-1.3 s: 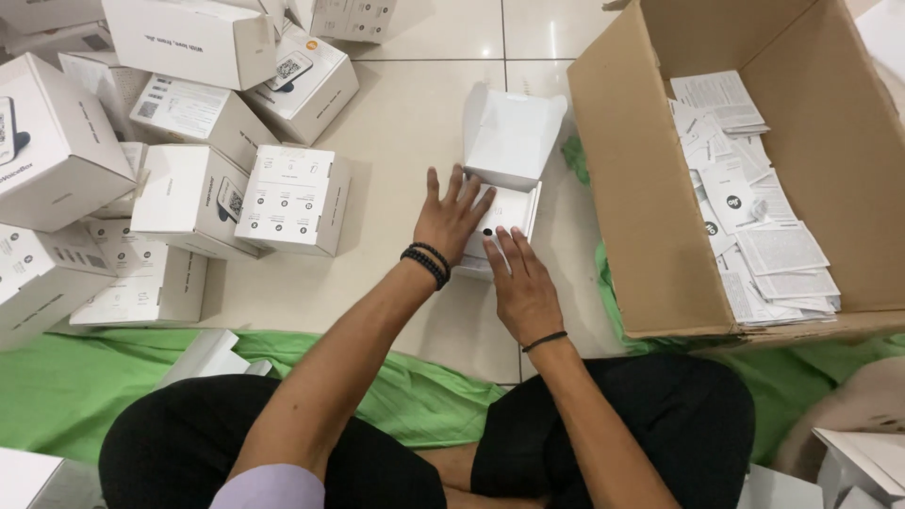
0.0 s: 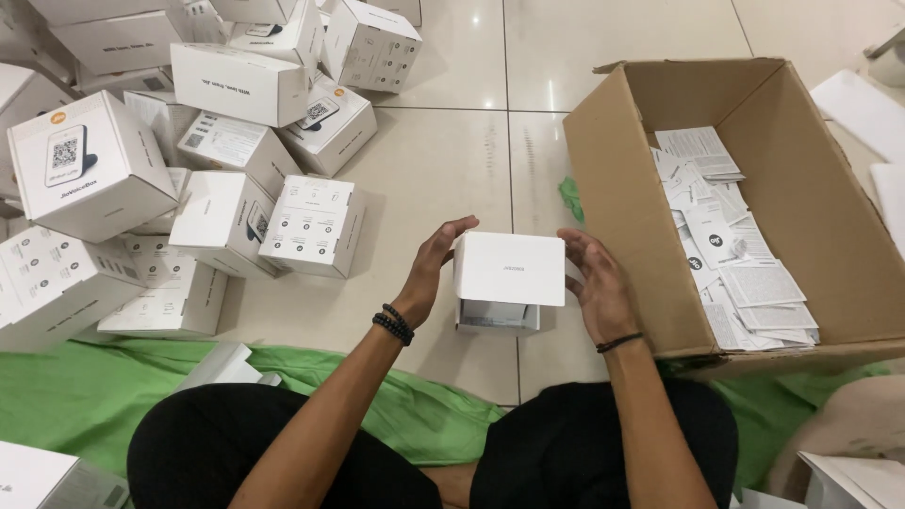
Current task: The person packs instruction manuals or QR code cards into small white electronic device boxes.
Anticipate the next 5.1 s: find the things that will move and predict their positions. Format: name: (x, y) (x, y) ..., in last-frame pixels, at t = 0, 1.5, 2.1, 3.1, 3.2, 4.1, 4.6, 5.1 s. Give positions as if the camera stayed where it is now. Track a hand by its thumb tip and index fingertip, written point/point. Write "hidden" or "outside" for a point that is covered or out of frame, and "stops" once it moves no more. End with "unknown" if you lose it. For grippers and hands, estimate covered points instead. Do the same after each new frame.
small white device box: hidden (474, 301) (527, 251) (537, 257) stops
bunch of Jio manuals and cards: hidden hidden hidden hidden hidden (691, 178) (670, 178) (573, 245)
left hand: (451, 229)/(476, 225) (468, 349)/(450, 265) (490, 316)/(483, 264) (705, 221)/(700, 208) (719, 214)/(710, 199) (693, 197)/(675, 193) (666, 194)/(658, 186) (555, 237)/(558, 237)
right hand: (587, 248)/(564, 236) (501, 277)/(495, 277) (575, 140)/(565, 126) (739, 210)/(734, 211) (743, 207)/(745, 198) (702, 197)/(692, 198) (739, 189)/(746, 185) (597, 218)/(595, 210)

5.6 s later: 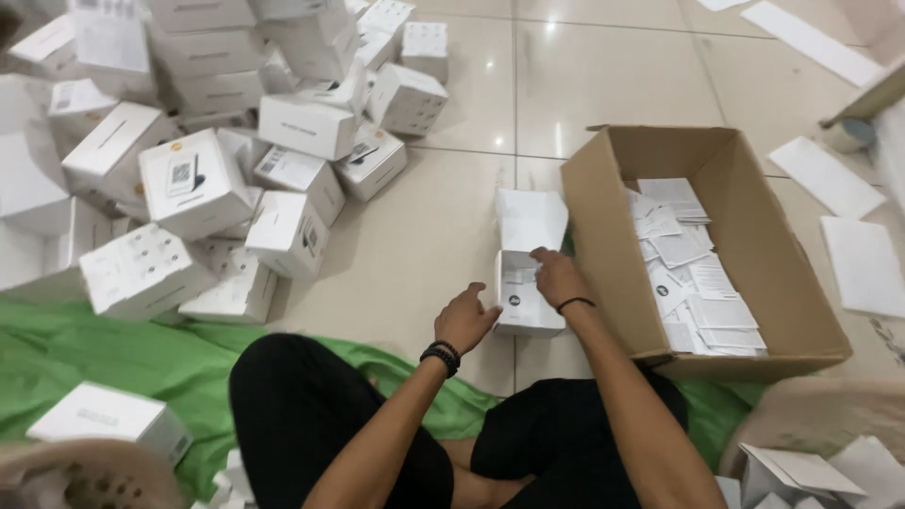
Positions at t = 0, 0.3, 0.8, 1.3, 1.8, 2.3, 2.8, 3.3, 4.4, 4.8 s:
bunch of Jio manuals and cards: (520, 294) (501, 309) (443, 352) hidden hidden hidden hidden hidden hidden hidden
white slotted cardboard insert: hidden hidden outside (368, 366) (555, 303) (541, 307) (539, 307) (539, 307) hidden hidden
white cardboard insert with round hole: hidden hidden hidden hidden hidden hidden (810, 498) (723, 408) (529, 301) (530, 308)
left hand: (500, 313)/(480, 286) (369, 393)/(355, 368) outside (342, 416)/(359, 379) (522, 305)/(514, 270) (530, 282)/(538, 278) (715, 394)/(714, 383) (648, 393)/(642, 332) (504, 328)/(501, 271) (526, 336)/(532, 279)
right hand: (542, 275)/(533, 258) (407, 309)/(402, 290) outside (397, 371)/(402, 306) (530, 347)/(559, 309) (571, 394)/(579, 373) (809, 497)/(806, 481) (771, 407)/(785, 384) (553, 321)/(564, 288) (550, 334)/(558, 299)

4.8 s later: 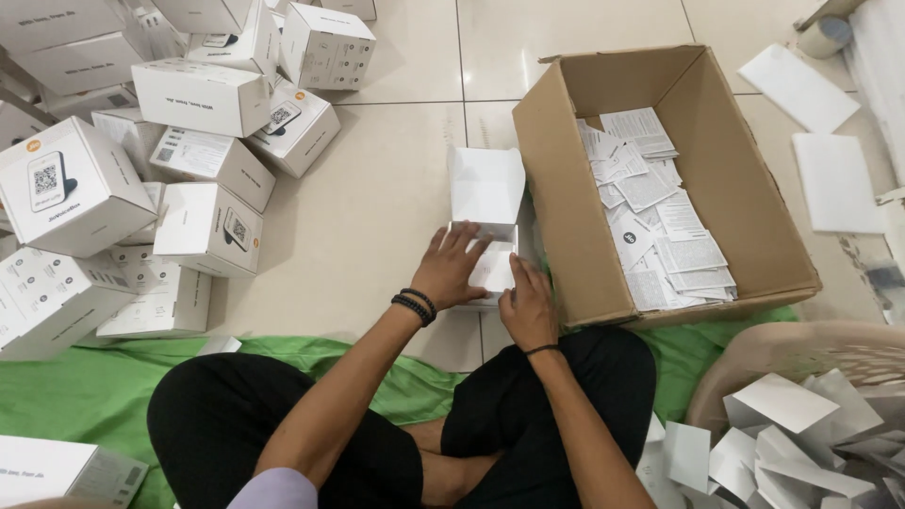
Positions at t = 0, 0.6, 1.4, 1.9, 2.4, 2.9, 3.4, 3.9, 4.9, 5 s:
small white device box: (486, 243) (476, 251) (477, 249) (477, 248) (469, 257) (469, 251) (466, 252) (468, 258) (466, 41) (466, 41)
white cardboard insert with round hole: (489, 264) (482, 272) (480, 265) (479, 261) (475, 267) (470, 264) (467, 267) hidden hidden hidden
left hand: (487, 294)/(488, 234) (485, 305)/(497, 256) (486, 305)/(497, 245) (482, 288)/(497, 240) (501, 290)/(495, 238) (489, 283)/(492, 248) (420, 183)/(443, 201) (421, 213)/(439, 208) (285, 148)/(256, 106) (253, 133)/(239, 83)
right hand: (512, 290)/(517, 253) (502, 303)/(518, 258) (501, 305)/(517, 264) (500, 306)/(515, 263) (499, 308)/(513, 265) (500, 309)/(514, 265) (513, 183)/(501, 193) (522, 211)/(495, 209) (424, 263)/(430, 214) (422, 286)/(423, 226)

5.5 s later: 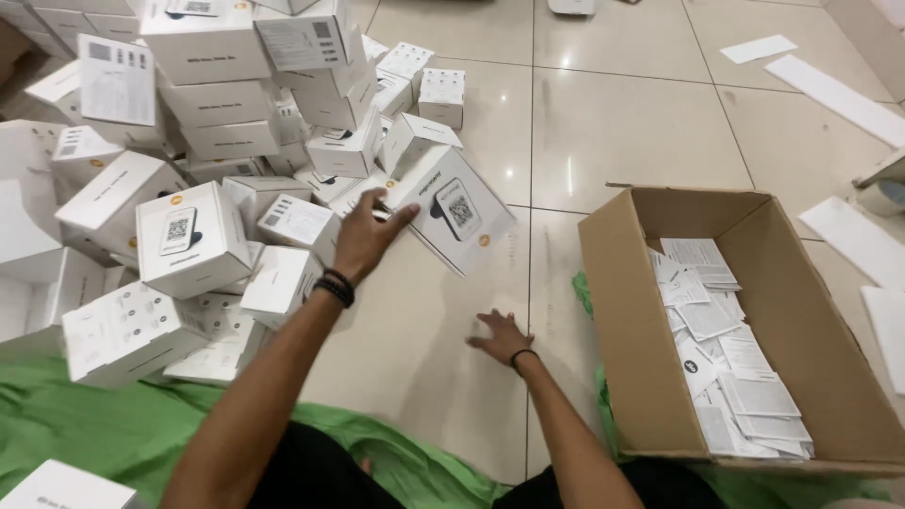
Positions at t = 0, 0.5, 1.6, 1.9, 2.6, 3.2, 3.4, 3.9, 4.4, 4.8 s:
small white device box: (448, 208) (512, 375) (476, 404) (487, 376) stops
bunch of Jio manuals and cards: hidden hidden hidden hidden hidden (728, 326) (710, 359) (683, 335) (716, 350) (571, 362)
printed instruction leaflet: hidden hidden hidden hidden hidden (831, 338) (868, 379) (874, 372) outside (800, 388)
left hand: (415, 212)/(384, 197) (472, 368)/(458, 365) (484, 384)/(498, 390) (527, 319)/(516, 288) (596, 384)/(596, 365) (684, 357)/(666, 314) (696, 358)/(688, 352) (673, 338)/(666, 334) (700, 356)/(697, 342) (552, 368)/(547, 346)
right hand: (471, 346)/(481, 314) (565, 379)/(545, 376) (479, 459)/(490, 444) (499, 442)/(503, 444) (660, 392)/(680, 340) (777, 321)/(767, 311) (770, 328)/(750, 310) (754, 350)/(754, 330) (810, 361)/(804, 347) (575, 378)/(577, 357)

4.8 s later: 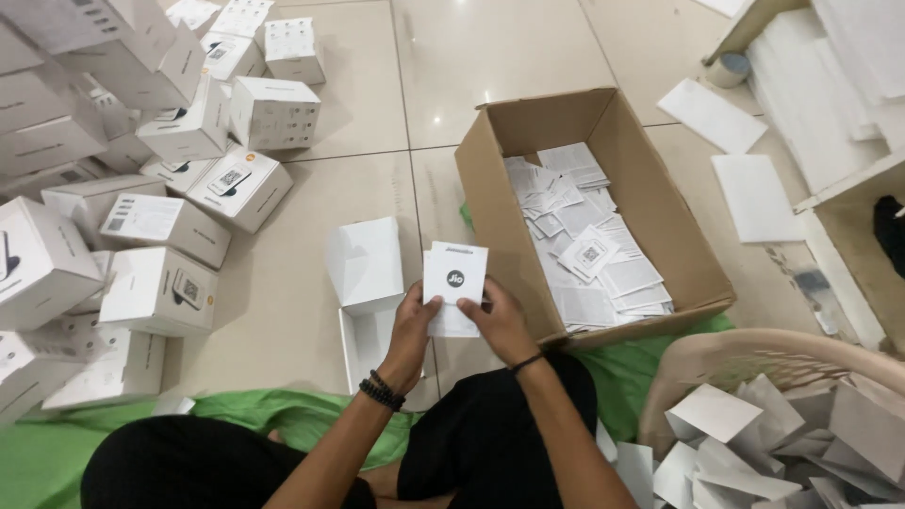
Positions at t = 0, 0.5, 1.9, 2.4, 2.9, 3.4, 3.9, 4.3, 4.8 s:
bunch of Jio manuals and cards: (455, 287) (390, 347) (390, 347) (390, 347) (390, 347) (390, 347) hidden hidden hidden
white slotted cardboard insert: hidden hidden hidden hidden hidden outside (291, 353) (406, 327) (403, 334)
left hand: (436, 297)/(434, 278) (370, 332)/(343, 300) (457, 344)/(458, 332) (384, 377)/(383, 362) outside outside (250, 457)/(153, 421) (341, 398)/(294, 354) (589, 438)/(589, 393)
right hand: (463, 300)/(466, 281) (495, 263)/(498, 251) (587, 277)/(589, 253) (576, 226)/(582, 223) (302, 374)/(294, 362) outside (302, 357)/(313, 324) (415, 313)/(400, 300) (642, 416)/(653, 406)

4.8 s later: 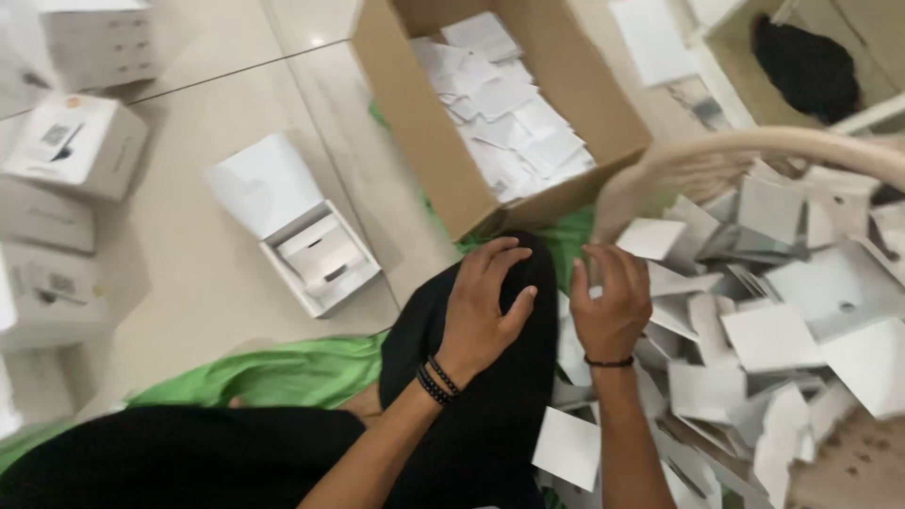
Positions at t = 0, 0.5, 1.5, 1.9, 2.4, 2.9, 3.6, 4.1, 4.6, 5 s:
small white device box: (308, 243) (308, 243) (308, 243) (308, 243) (300, 246) (294, 248) (306, 251) (305, 228) (331, 237) (323, 241)
white cardboard insert with round hole: (651, 239) (658, 240) (324, 239) (314, 243) (308, 260) (304, 261) (309, 266) hidden hidden hidden
left hand: (529, 290)/(520, 249) (601, 271)/(597, 234) (326, 267)/(269, 226) (308, 277)/(256, 226) (299, 295)/(255, 247) (334, 277)/(323, 229) (212, 199)/(245, 202) (223, 216)/(248, 200) (302, 256)/(289, 238) (262, 242)/(271, 233)
right hand: (573, 257)/(580, 245) (682, 239)/(691, 228) (346, 226)/(344, 185) (343, 243)/(340, 201) (341, 261)/(336, 223) (345, 293)/(339, 239) (313, 153)/(308, 174) (339, 161)/(314, 171) (359, 228)/(365, 211) (374, 213)/(365, 201)

